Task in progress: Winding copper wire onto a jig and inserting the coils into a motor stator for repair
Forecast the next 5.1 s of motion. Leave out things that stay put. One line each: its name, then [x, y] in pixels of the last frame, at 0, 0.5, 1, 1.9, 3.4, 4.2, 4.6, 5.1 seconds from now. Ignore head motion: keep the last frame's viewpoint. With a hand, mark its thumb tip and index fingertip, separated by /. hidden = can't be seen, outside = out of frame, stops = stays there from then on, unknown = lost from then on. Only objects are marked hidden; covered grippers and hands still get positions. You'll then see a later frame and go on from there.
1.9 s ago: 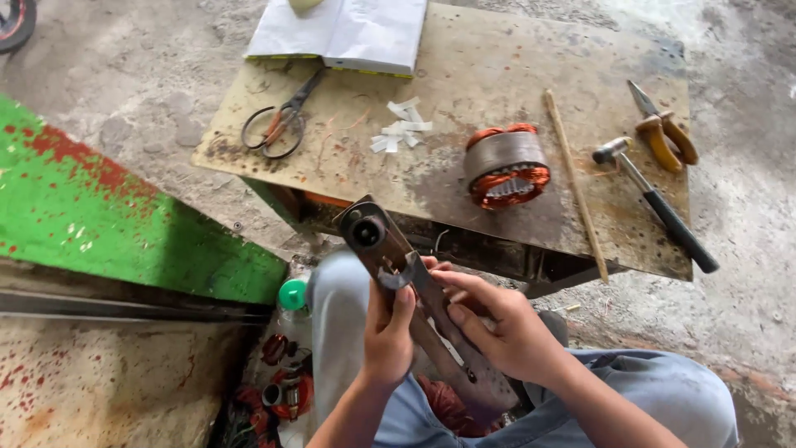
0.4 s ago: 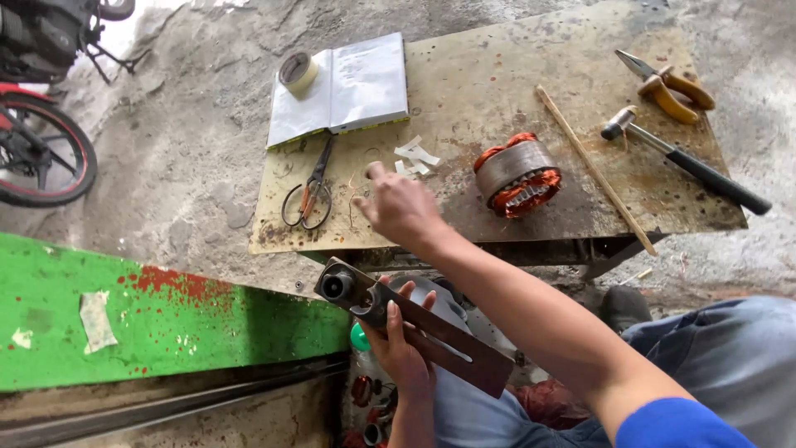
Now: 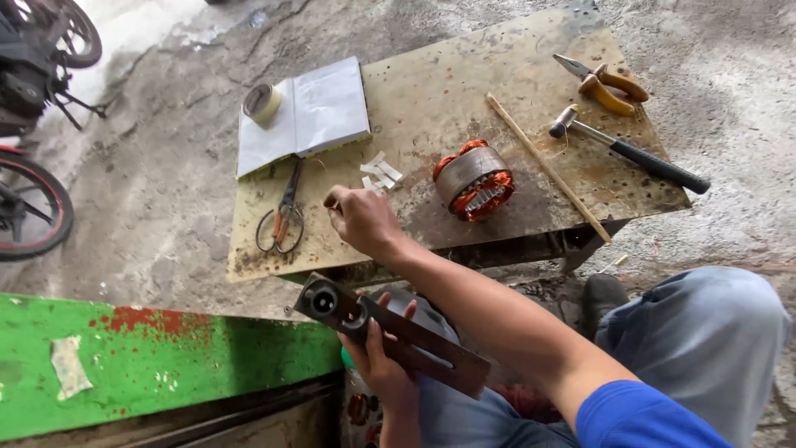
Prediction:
wooden winding jig with two gray pegs: [392, 336] [457, 331] [499, 365] [502, 372] [545, 384] [501, 355] [523, 347] [533, 345]
short piece of copper wire: [320, 168] [437, 302] hidden hidden hidden hidden hidden hidden
left hand: [371, 325]/[350, 304] [450, 303]/[419, 281] [479, 339]/[433, 291] [499, 356]/[503, 328] [552, 390]/[571, 357] [481, 376]/[481, 342] [505, 373]/[502, 330] [513, 374]/[510, 326]
right hand: [332, 215]/[330, 207] [462, 327]/[444, 305] [508, 376]/[498, 343] [513, 380]/[509, 358] [546, 278]/[525, 271] [548, 375]/[541, 356] [554, 357]/[542, 342] [563, 356]/[542, 347]

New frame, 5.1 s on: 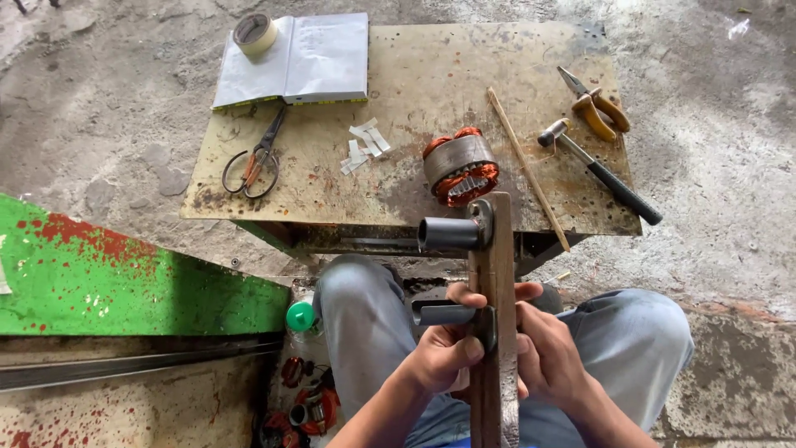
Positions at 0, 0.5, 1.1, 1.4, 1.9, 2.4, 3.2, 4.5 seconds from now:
wooden winding jig with two gray pegs: [494, 324] [507, 329] [416, 308] [398, 317] [469, 318] [500, 310] [499, 309] [496, 292]
left hand: [472, 346]/[478, 302] [489, 348]/[499, 306] [355, 278]/[365, 226] [328, 274]/[356, 234] [430, 253]/[476, 250] [459, 229]/[504, 226] [462, 226]/[498, 237] [470, 231]/[493, 250]
right hand: [519, 338]/[498, 329] [529, 330]/[496, 322] [445, 344]/[432, 294] [426, 260]/[436, 228] [513, 235]/[510, 232] [546, 277]/[540, 267] [481, 212]/[468, 213] [491, 227]/[477, 225]

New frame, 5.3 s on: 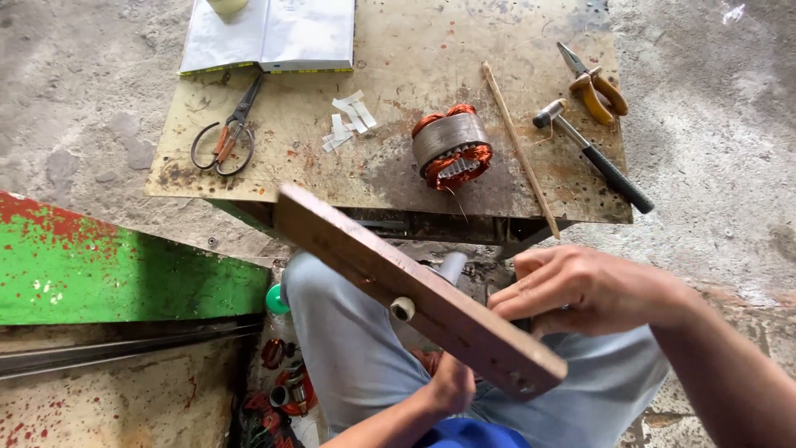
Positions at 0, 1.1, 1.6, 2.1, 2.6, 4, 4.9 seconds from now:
wooden winding jig with two gray pegs: [417, 292] [447, 135] [524, 147] [540, 158] [546, 151] [578, 139] [567, 161]
left hand: [462, 345]/[487, 312] [483, 267]/[454, 231] [482, 273]/[472, 248] [482, 260]/[468, 250] [485, 257]/[475, 250] [493, 267]/[486, 256] [496, 264]/[481, 251]
right hand: [522, 339]/[481, 323] [526, 302]/[521, 296] [499, 316]/[475, 309] [516, 324]/[492, 310] [506, 324]/[511, 324] [493, 330]/[505, 337] [514, 323]/[503, 318]

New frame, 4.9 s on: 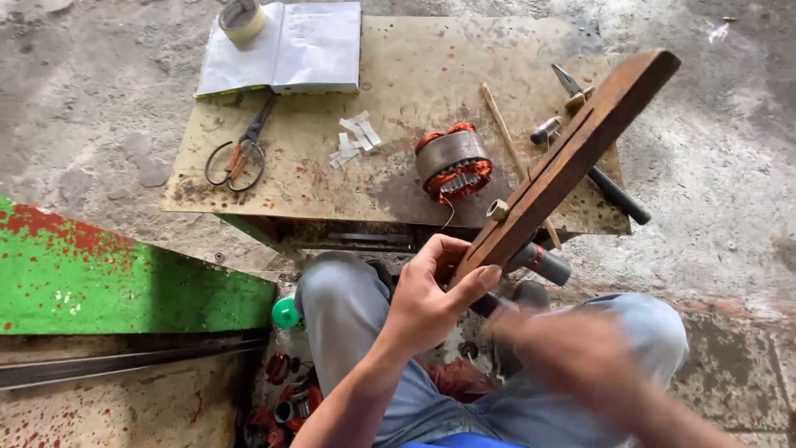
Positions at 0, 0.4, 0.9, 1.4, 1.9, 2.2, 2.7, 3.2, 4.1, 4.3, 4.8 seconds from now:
wooden winding jig with two gray pegs: [560, 171] [558, 163] [573, 167] [559, 160] [562, 149] [562, 156] [574, 158] [562, 171] [567, 152] [557, 156] [566, 166]
right hand: [516, 326]/[505, 322] [537, 291]/[529, 275] [571, 281]/[550, 269] [551, 316]/[530, 294] [507, 347]/[510, 347] [518, 340]/[500, 334] [538, 286]/[523, 268] [533, 304]/[504, 292] [560, 279]/[555, 268] [509, 327]/[497, 317] [550, 243]/[541, 226]

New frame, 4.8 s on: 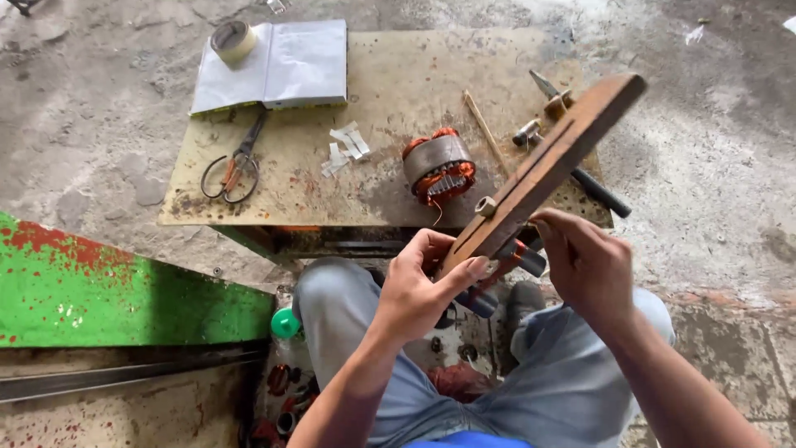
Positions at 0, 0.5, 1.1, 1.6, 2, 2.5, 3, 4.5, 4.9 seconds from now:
wooden winding jig with two gray pegs: [541, 174] [536, 158] [543, 157] [547, 163] [537, 155] [534, 151] [539, 155] [537, 163] [536, 167]
left hand: [479, 265]/[463, 256] [473, 261]/[468, 259] [477, 262]/[473, 259] [472, 257]/[466, 256] [471, 255]/[467, 254] [469, 250]/[464, 249] [480, 251]/[469, 247] [477, 261]/[468, 252] [472, 262]/[462, 254]
right hand: [532, 248]/[524, 232] [494, 331]/[482, 332] [512, 341]/[489, 325] [538, 252]/[530, 247] [493, 329]/[487, 332] [542, 252]/[528, 242] [499, 318]/[488, 309] [496, 336]/[485, 327] [533, 296]/[511, 266]

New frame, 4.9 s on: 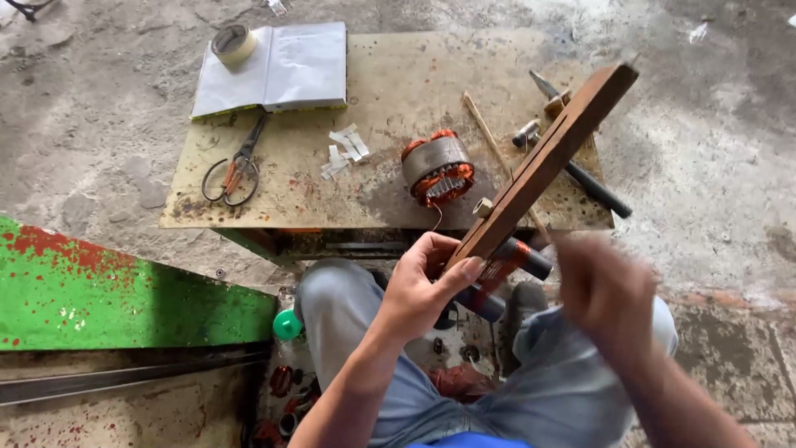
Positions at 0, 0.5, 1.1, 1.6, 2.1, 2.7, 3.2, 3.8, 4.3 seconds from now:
wooden winding jig with two gray pegs: [540, 171] [534, 168] [536, 158] [526, 161] [524, 159] [530, 169] [544, 162] [547, 161] [539, 163]
right hand: [538, 299]/[516, 269] [475, 352]/[475, 339] [487, 326]/[486, 326] [529, 259]/[526, 251] [496, 308]/[483, 304] [490, 319]/[475, 317] [518, 291]/[510, 290] [512, 297]/[499, 275] [534, 290]/[510, 275]

